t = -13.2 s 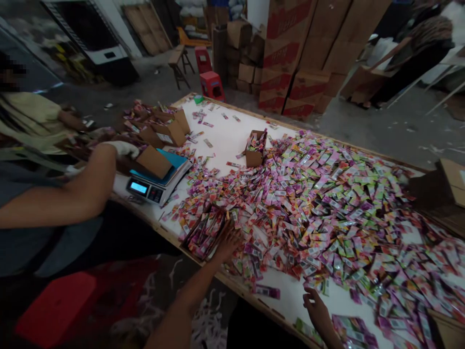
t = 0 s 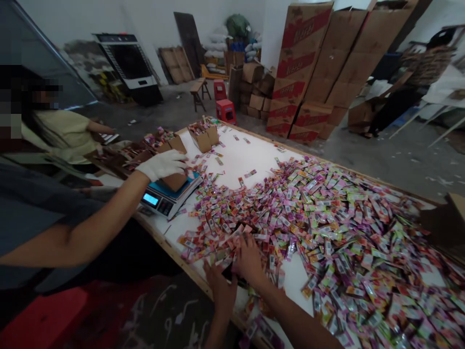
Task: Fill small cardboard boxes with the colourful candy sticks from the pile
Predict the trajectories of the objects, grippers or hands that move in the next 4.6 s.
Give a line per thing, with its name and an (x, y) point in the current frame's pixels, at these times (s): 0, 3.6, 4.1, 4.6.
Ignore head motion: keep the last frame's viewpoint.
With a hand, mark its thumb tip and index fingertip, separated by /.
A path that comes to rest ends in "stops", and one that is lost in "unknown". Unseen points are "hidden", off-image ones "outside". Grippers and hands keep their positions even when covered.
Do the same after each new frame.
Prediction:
small brown cardboard box: (227, 258) (194, 177) stops
small brown cardboard box: hidden (331, 341) outside (325, 343)
right hand: (239, 248)/(240, 233) outside/(360, 331) outside outside/(348, 341)

